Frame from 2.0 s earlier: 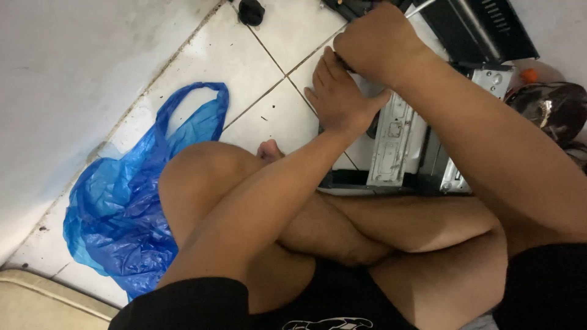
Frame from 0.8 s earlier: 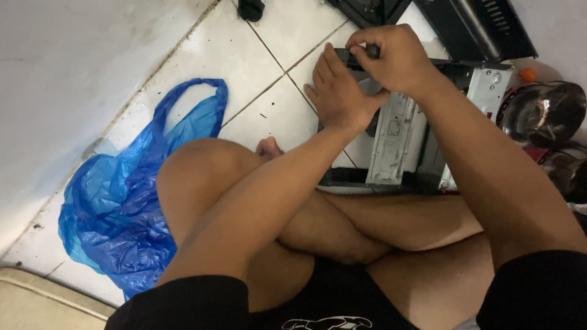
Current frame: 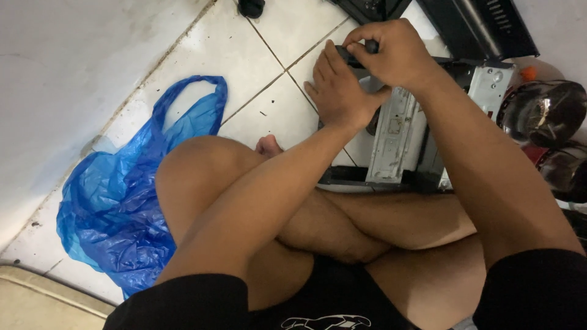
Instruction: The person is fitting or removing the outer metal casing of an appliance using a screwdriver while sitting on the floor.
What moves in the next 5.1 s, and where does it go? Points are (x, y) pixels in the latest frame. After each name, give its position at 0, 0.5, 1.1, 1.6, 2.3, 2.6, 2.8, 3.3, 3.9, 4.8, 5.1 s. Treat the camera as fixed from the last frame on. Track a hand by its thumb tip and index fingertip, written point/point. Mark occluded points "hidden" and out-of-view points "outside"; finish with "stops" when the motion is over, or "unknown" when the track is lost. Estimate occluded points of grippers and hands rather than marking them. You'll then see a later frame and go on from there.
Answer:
black-handled screwdriver: (371, 46) (374, 43) (369, 44) (374, 47) (397, 32) (392, 51) (386, 54) (380, 55) (426, 6) (407, 9) (407, 7)
right hand: (353, 48)/(349, 45) (355, 50)/(352, 43) (354, 50)/(350, 44) (355, 51)/(352, 42) (407, 12)/(407, 16) (402, 36)/(400, 45) (391, 40)/(391, 49) (383, 41)/(387, 49) outside (338, 34)/(337, 27) (339, 31)/(340, 28)

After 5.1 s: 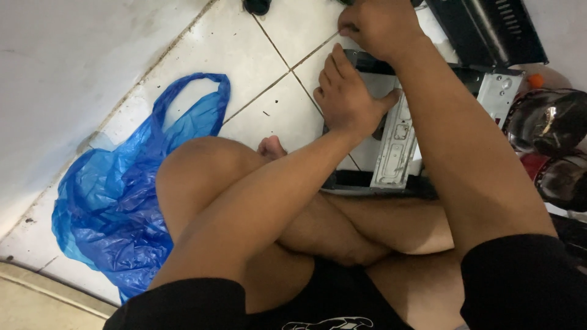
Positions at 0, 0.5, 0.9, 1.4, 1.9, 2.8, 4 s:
black-handled screwdriver: (419, 7) (372, 42) (399, 36) (441, 26) (376, 59) (405, 19) (396, 24)
right hand: (348, 29)/(348, 26) (369, 45)/(363, 39) (374, 50)/(367, 43) (365, 44)/(372, 47) (362, 54)/(361, 46) (396, 30)/(397, 11) outside/(395, 7)

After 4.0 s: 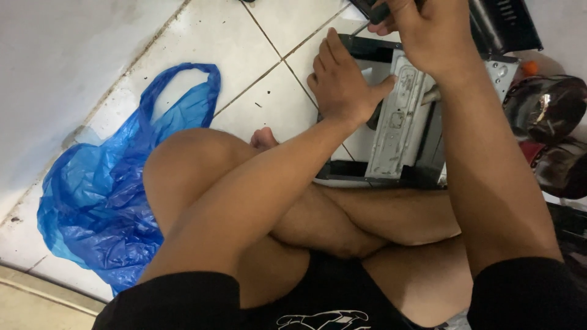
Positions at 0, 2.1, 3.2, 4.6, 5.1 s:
black-handled screwdriver: (383, 11) (369, 21) (354, 59) hidden (371, 41)
left hand: (391, 78)/(329, 32) (389, 77)/(328, 33) (360, 70)/(335, 24) (351, 70)/(345, 40) (346, 65)/(340, 42)
right hand: outside outside/(363, 2) (360, 80)/(362, 69) (384, 32)/(371, 15) (385, 42)/(379, 26)

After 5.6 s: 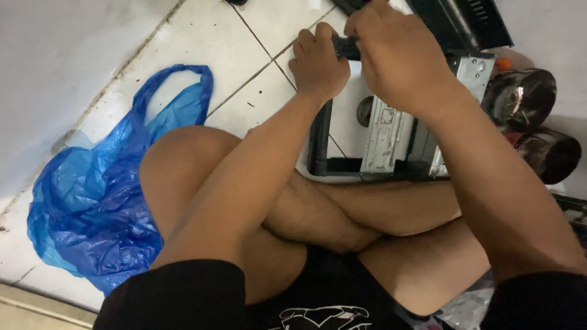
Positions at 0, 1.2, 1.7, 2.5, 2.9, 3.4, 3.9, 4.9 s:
black-handled screwdriver: hidden (355, 31) (359, 31) (483, 126) (501, 130) (484, 139) (466, 153) (423, 170)
black and silver portable stove chassis: (399, 110) (399, 111) (399, 112) (412, 114) (404, 121) (384, 112) (380, 114) (396, 119)
left hand: (335, 58)/(328, 37) (334, 56)/(326, 37) (337, 57)/(338, 42) (334, 45)/(341, 43) (335, 66)/(312, 35) (306, 91)/(290, 71) (295, 122)/(279, 109) (363, 97)/(341, 87)
right hand: (366, 41)/(355, 25) (368, 35)/(357, 18) (369, 34)/(362, 18) (515, 137)/(509, 134) (517, 148)/(519, 138) (494, 155)/(492, 141) (496, 155)/(474, 148) (445, 136)/(423, 147)

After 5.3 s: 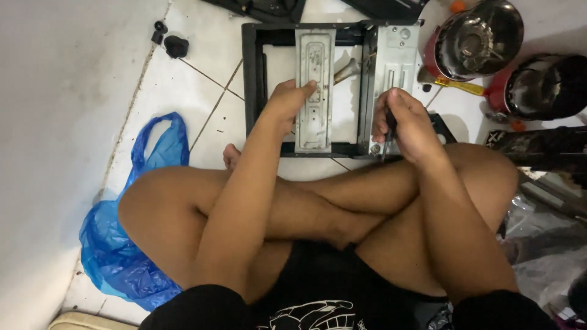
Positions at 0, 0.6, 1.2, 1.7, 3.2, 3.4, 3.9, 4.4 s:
black-handled screwdriver: (390, 128) (387, 125) (386, 125) (387, 124) (405, 88) stops
left hand: (313, 82)/(303, 84) (318, 84)/(311, 82) (319, 85)/(310, 80) (322, 83)/(312, 82) (304, 78)/(284, 78) (304, 79)/(287, 79) (308, 91)/(302, 83) (308, 95)/(304, 83)
right hand: (395, 89)/(379, 105) (392, 85)/(374, 92) (391, 85)/(371, 91) (390, 85)/(372, 89) (393, 91)/(397, 93) (392, 91)/(396, 91) (393, 90)/(395, 94) (395, 89)/(399, 88)

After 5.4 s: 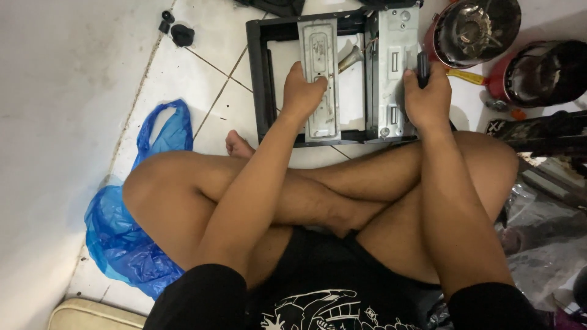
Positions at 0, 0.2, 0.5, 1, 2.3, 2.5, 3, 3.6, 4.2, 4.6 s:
black-handled screwdriver: (423, 72) (422, 73) (422, 74) (430, 73) (425, 72) (429, 73) (370, 104) (350, 116) (347, 126) (332, 135)
small black rubber foot: (168, 16) (168, 16) (168, 16) (168, 16) (170, 32) (173, 34) (277, 108) (287, 118) (296, 125) (298, 129)
left hand: (320, 83)/(318, 70) (320, 83)/(318, 70) (321, 84)/(319, 71) (329, 87)/(322, 75) (168, 42)/(170, 39) (176, 41)/(171, 39) (275, 117)/(280, 97) (284, 120)/(294, 108) (295, 132)/(302, 116) (299, 136)/(301, 123)
right hand: (410, 75)/(416, 77) (410, 75)/(416, 73) (410, 76)/(415, 74) (420, 77)/(430, 70) (418, 76)/(429, 69) (420, 77)/(431, 73) (362, 108)/(368, 100) (353, 115)/(349, 109) (346, 132)/(348, 118) (331, 143)/(329, 129)

